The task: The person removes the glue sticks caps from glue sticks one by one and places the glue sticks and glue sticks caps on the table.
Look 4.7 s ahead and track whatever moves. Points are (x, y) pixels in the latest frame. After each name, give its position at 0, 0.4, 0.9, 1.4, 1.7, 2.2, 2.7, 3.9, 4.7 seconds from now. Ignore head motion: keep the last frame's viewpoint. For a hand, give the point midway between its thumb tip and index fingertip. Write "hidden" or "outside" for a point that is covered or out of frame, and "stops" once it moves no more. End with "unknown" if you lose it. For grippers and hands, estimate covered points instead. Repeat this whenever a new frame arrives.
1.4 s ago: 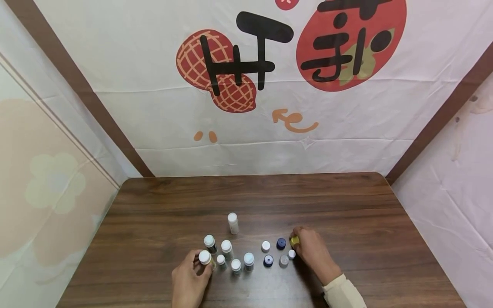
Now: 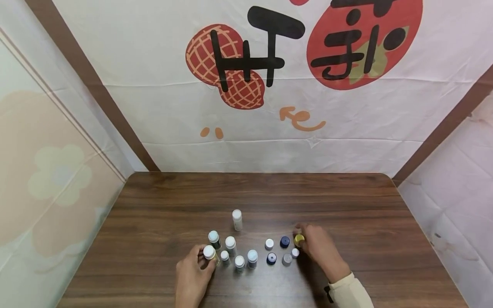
translucent glue stick cap: (236, 214) (236, 214) (236, 214) hidden hidden hidden (250, 216) (255, 218) (263, 213)
left hand: (202, 254) (202, 254) (202, 254) (202, 255) (202, 255) (202, 255) (199, 253) (240, 222) (238, 227)
right hand: (288, 235) (271, 219) (232, 212) (221, 214) (225, 216) (228, 214) (233, 218) (236, 221) (245, 213)

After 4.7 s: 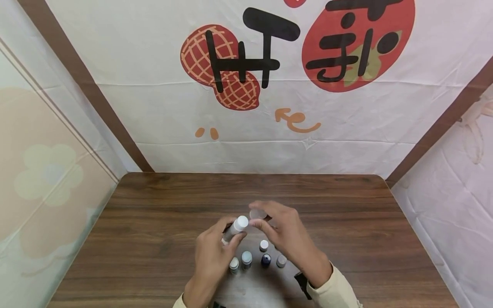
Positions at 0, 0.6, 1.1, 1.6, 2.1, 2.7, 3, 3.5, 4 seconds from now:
white glue stick: (235, 229) (223, 240) (215, 253) (209, 266) (215, 274) (219, 277) stops
translucent glue stick cap: (257, 215) (275, 210) (280, 214) (280, 219) (278, 224) (280, 228) stops
left hand: (232, 228) (220, 239) (211, 252) (207, 262) (213, 266) (215, 274) (215, 273) stops
right hand: (239, 215) (258, 207) (266, 216) (267, 218) (266, 222) (267, 228) stops

